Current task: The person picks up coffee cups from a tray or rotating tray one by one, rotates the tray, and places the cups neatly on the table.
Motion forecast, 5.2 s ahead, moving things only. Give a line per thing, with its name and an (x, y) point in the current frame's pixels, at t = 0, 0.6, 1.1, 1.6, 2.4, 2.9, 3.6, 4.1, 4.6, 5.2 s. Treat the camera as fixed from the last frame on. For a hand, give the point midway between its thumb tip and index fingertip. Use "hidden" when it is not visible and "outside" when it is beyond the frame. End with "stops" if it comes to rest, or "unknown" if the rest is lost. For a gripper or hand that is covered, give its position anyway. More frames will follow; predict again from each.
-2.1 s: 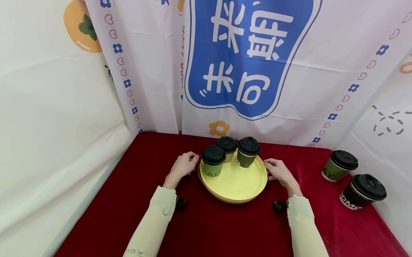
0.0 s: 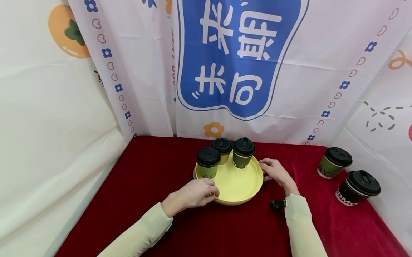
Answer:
black lidded cup with white lettering: (243, 153) (245, 155) (247, 158) (248, 158) (248, 158) (250, 162) (251, 163) (250, 163) (251, 166) (251, 167)
tan cup with black lid: (222, 151) (224, 150) (227, 150) (228, 150) (228, 150) (232, 150) (233, 151) (234, 151) (236, 152) (238, 153)
light green cup with black lid: (208, 163) (208, 162) (210, 158) (210, 157) (210, 157) (212, 154) (213, 153) (213, 153) (216, 151) (217, 151)
left hand: (211, 198) (208, 196) (202, 192) (209, 191) (220, 201) (212, 199) (225, 196) (227, 202) (218, 201) (222, 198)

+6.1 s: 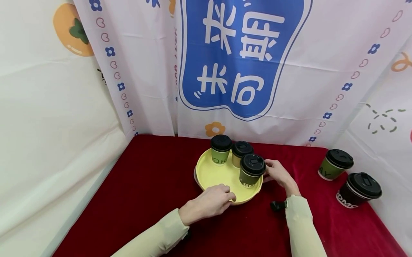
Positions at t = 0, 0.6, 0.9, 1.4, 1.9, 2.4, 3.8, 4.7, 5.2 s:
left hand: (226, 202) (219, 195) (209, 173) (194, 155) (193, 158) stops
right hand: (254, 167) (253, 165) (253, 166) (253, 166) (253, 166) (253, 166) (252, 157) (236, 165) (234, 166)

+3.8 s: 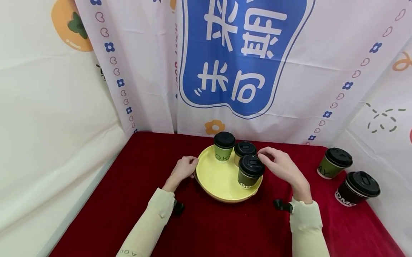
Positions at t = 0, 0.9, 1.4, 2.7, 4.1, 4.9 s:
black lidded cup with white lettering: (250, 172) (248, 173) (248, 172) (275, 162) (320, 187) (320, 188)
right hand: (252, 155) (236, 163) (234, 165) (271, 151) (313, 172) (312, 174)

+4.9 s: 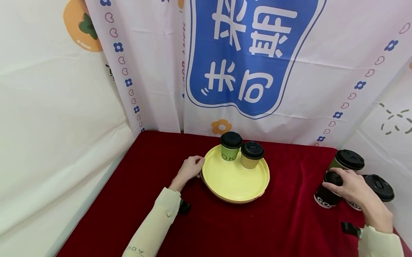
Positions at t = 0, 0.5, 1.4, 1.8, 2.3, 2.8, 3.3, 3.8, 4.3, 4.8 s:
left hand: (200, 159) (199, 159) (199, 159) (199, 159) (199, 159) (199, 158) (203, 153) (211, 172) (210, 192) (208, 190)
right hand: (321, 176) (316, 166) (279, 161) (267, 163) (261, 166) stops

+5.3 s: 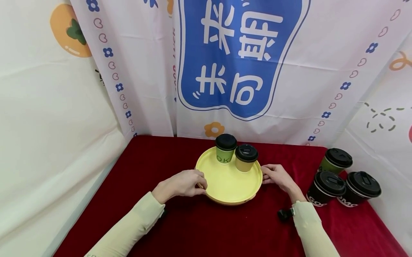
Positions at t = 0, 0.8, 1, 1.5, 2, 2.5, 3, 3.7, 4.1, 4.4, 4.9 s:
tan cup with black lid: (246, 158) (248, 161) (248, 161) (248, 161) (249, 161) (249, 164) (250, 165) (250, 166) (250, 166) (250, 168) (250, 172)
light green cup with black lid: (225, 148) (229, 148) (229, 149) (229, 148) (231, 149) (233, 149) (235, 149) (235, 149) (236, 150) (238, 150) (242, 151)
left hand: (200, 192) (205, 189) (212, 195) (214, 201) (212, 200) (206, 197) (204, 195) (221, 201) (219, 203) (215, 201) (208, 198)

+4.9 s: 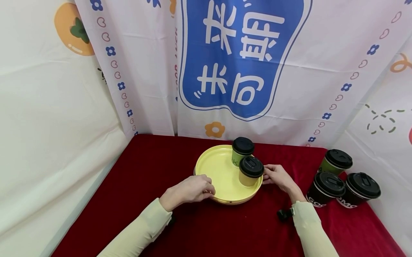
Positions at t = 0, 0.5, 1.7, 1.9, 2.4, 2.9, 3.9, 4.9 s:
left hand: (208, 197) (223, 197) (212, 180) (206, 168) (194, 158) (191, 161) stops
right hand: (254, 168) (254, 168) (253, 169) (253, 169) (253, 169) (253, 169) (263, 159) (243, 162)

